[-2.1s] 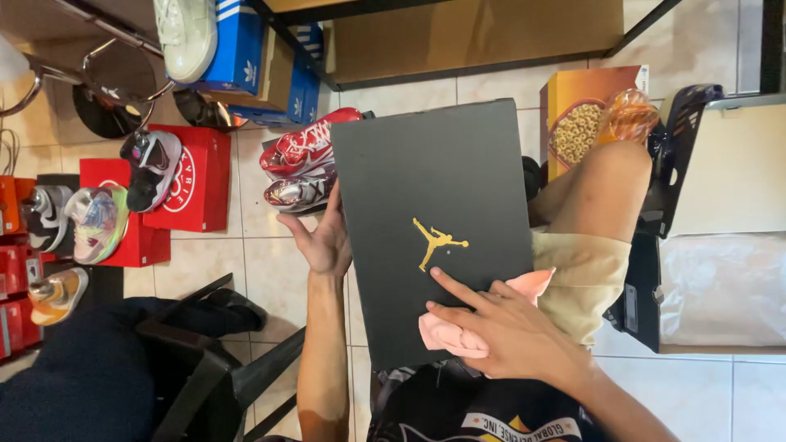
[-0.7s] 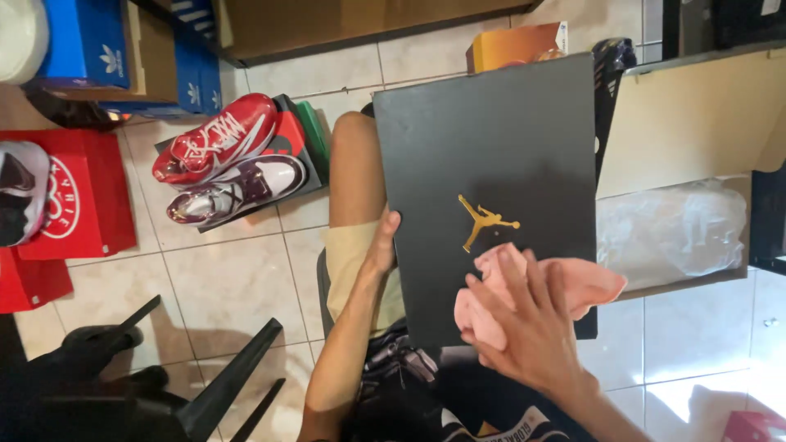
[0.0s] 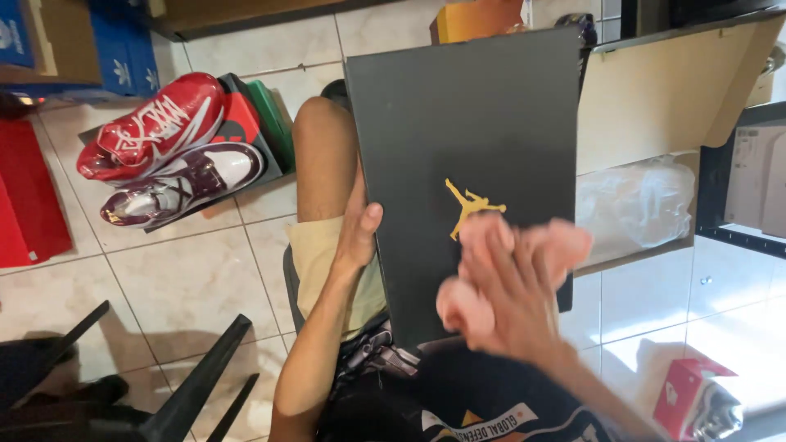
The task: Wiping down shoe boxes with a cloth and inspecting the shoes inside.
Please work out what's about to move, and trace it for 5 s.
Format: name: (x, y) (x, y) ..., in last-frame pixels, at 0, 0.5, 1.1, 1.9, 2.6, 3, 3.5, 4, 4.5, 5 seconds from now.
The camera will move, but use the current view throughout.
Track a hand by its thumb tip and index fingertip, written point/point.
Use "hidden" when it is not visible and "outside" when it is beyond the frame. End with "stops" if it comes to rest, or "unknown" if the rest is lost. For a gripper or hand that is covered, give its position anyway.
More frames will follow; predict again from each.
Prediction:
black Jordan shoe box: (467, 187) (484, 190) (494, 203) (504, 195) (499, 197) (490, 205) (486, 197) (493, 203) (494, 203) (484, 189)
pink cloth: (510, 270) (455, 26) (503, 141) (473, 79) (475, 52) (457, 280) (408, 293) (443, 275) (464, 75) (508, 138)
left hand: (377, 211)/(374, 141) (386, 203)/(391, 154) (402, 192)/(393, 134) (397, 198)/(399, 125) (396, 198)/(398, 131) (385, 222)/(389, 148) (373, 208)/(388, 146) (389, 203)/(393, 147) (388, 209)/(394, 149) (396, 203)/(392, 140)
right hand: (453, 323)/(467, 252) (408, 60)/outside (454, 214)/(467, 146) (426, 150)/(428, 75) (422, 124)/(438, 42) (427, 359)/(430, 292) (401, 353)/(379, 300) (445, 377)/(421, 283) (429, 140)/(434, 72) (464, 266)/(470, 154)

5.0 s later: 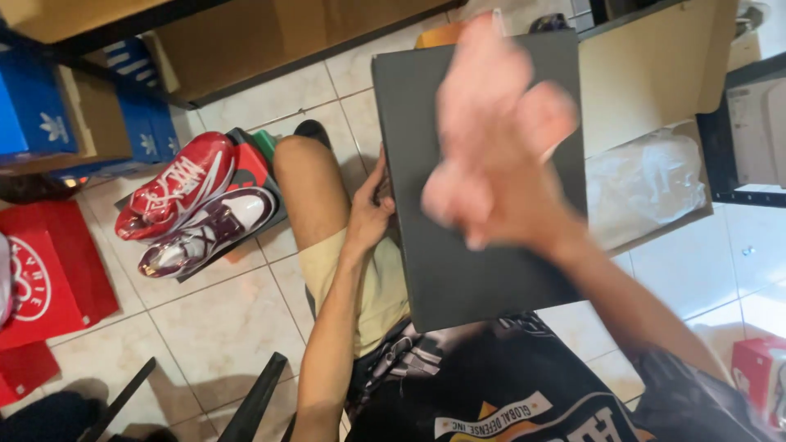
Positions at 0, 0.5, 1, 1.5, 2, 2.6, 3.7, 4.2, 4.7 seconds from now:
pink cloth: (489, 129) (447, 258) (486, 245) (425, 209) (464, 261) (562, 156) (578, 197) (554, 167) (476, 173)
left hand: (402, 203)/(394, 151) (396, 204)/(386, 160) (393, 213)/(393, 171) (400, 205)/(396, 169) (392, 200)/(392, 159) (396, 222)/(405, 182) (410, 228)/(407, 159) (410, 224)/(412, 156) (395, 216)/(406, 165)
right hand: (469, 248)/(459, 149) (453, 346)/(427, 274) (498, 335)/(455, 254) (433, 294)/(398, 227) (468, 327)/(448, 269) (532, 173)/(577, 115) (499, 272)/(514, 201) (503, 235)/(516, 175) (441, 273)/(429, 197)

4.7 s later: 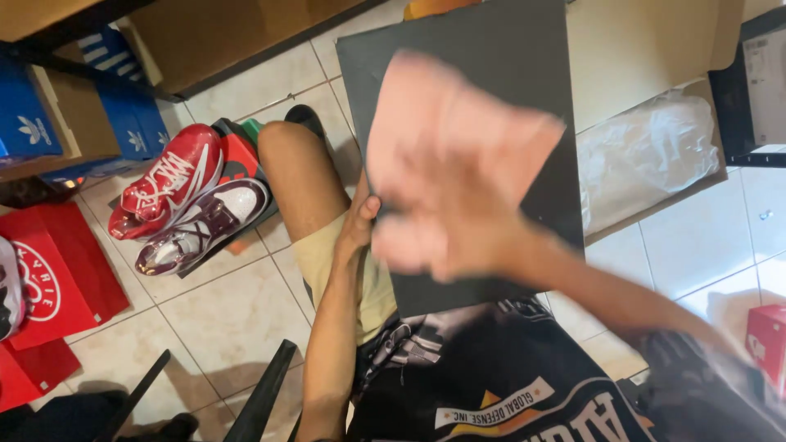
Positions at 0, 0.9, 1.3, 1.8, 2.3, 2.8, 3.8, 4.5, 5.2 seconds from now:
black Jordan shoe box: (467, 153) (449, 167) (448, 145) (413, 119) (419, 148) (429, 155) (425, 171) (436, 164) (461, 175)
pink cloth: (445, 153) (561, 155) (560, 175) (545, 77) (568, 93) (615, 97) (521, 65) (514, 111) (486, 200)
left hand: (370, 206)/(380, 149) (378, 205)/(350, 151) (384, 263)/(309, 158) (463, 311)/(476, 333) (467, 276)/(511, 270) (325, 222)/(238, 177) (352, 263)/(315, 196) (336, 268)/(294, 191) (348, 281)/(315, 196)
right hand: (419, 262)/(399, 184) (561, 201)/(543, 162) (549, 170)/(537, 132) (544, 117)/(537, 114) (560, 121)/(553, 119) (580, 112)/(595, 89) (475, 100)/(496, 35) (460, 169)/(475, 99) (446, 260)/(439, 199)

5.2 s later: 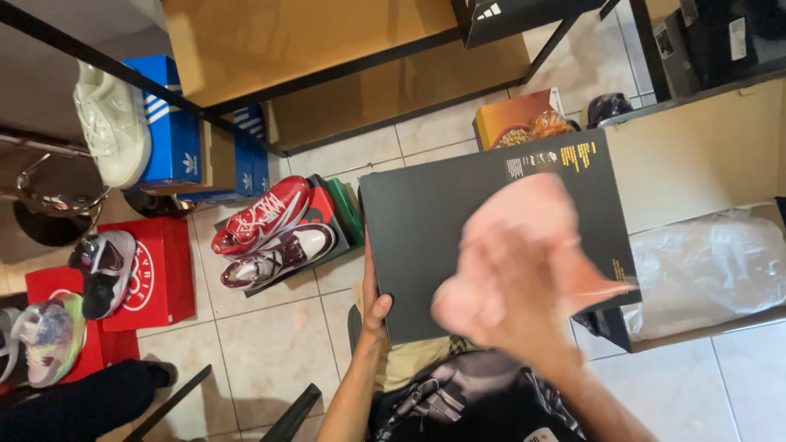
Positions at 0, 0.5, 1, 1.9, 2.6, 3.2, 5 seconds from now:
black Jordan shoe box: (497, 236) (485, 233) (497, 231) (475, 229) (473, 223) (467, 217) (477, 217)
pink cloth: (516, 258) (570, 206) (426, 230) (514, 210) (473, 223) (481, 243) (608, 231)
left hand: (389, 303)/(375, 233) (380, 302)/(363, 225) (377, 300)/(357, 230) (380, 299)/(359, 231) (382, 295)/(362, 233) (383, 287)/(367, 229) (386, 281)/(372, 221)
right hand: (475, 305)/(476, 250) (536, 249)/(557, 189) (409, 298)/(395, 226) (464, 259)/(479, 202) (447, 264)/(477, 200) (437, 307)/(438, 240) (583, 259)/(574, 231)

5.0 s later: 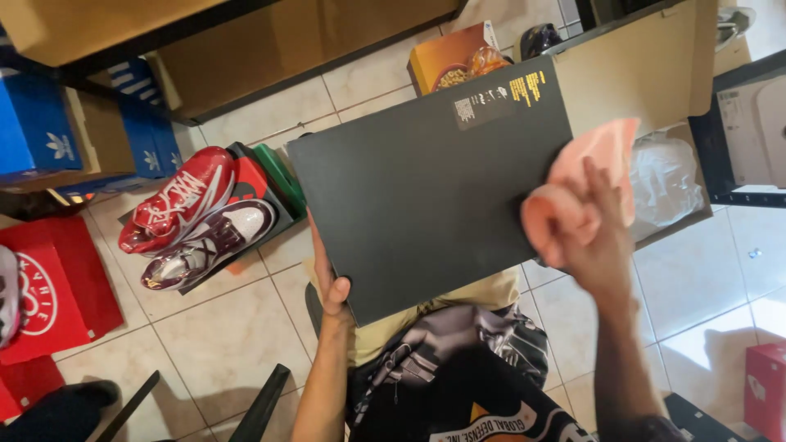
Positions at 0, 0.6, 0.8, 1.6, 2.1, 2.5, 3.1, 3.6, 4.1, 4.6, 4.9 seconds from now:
black Jordan shoe box: (440, 190) (439, 185) (436, 185) (423, 187) (438, 175) (443, 199) (438, 195) (452, 211) (431, 185) (431, 196) (414, 188)
pink cloth: (580, 190) (425, 143) (561, 120) (577, 144) (380, 181) (618, 197) (582, 237) (639, 126) (600, 155) (570, 156) (552, 165)
left hand: (347, 282)/(320, 209) (343, 283)/(323, 207) (342, 282)/(322, 207) (329, 281)/(296, 217) (330, 279)/(295, 210) (340, 289)/(309, 210) (325, 229)/(303, 173) (278, 256)/(241, 227) (310, 280)/(305, 267) (301, 350)/(284, 274) (308, 301)/(273, 241)
right hand: (556, 223)/(545, 193) (381, 164)/(393, 146) (525, 156)/(545, 102) (552, 152)/(555, 138) (359, 264)/(329, 197) (660, 159)/(636, 178) (569, 208)/(549, 210) (614, 133)/(576, 111) (551, 163)/(554, 138) (618, 108)/(538, 115) (545, 119)/(527, 133)

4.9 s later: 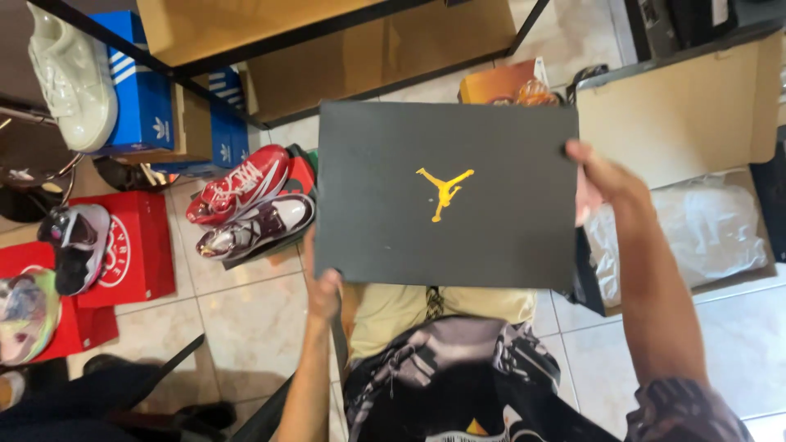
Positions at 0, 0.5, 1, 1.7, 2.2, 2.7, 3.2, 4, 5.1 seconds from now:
black Jordan shoe box: (447, 196) (443, 236) (456, 236) (502, 249) (492, 221) (503, 163) outside outside outside
pink cloth: (587, 196) (576, 331) (558, 332) hidden hidden (562, 283) (601, 149) outside outside
left hand: (336, 274)/(316, 222) (281, 235)/(291, 187) (414, 318)/(372, 242) (451, 362)/(430, 279) unknown
right hand: (582, 151)/(565, 165) (580, 297)/(563, 249) (575, 291)/(556, 289) unknown

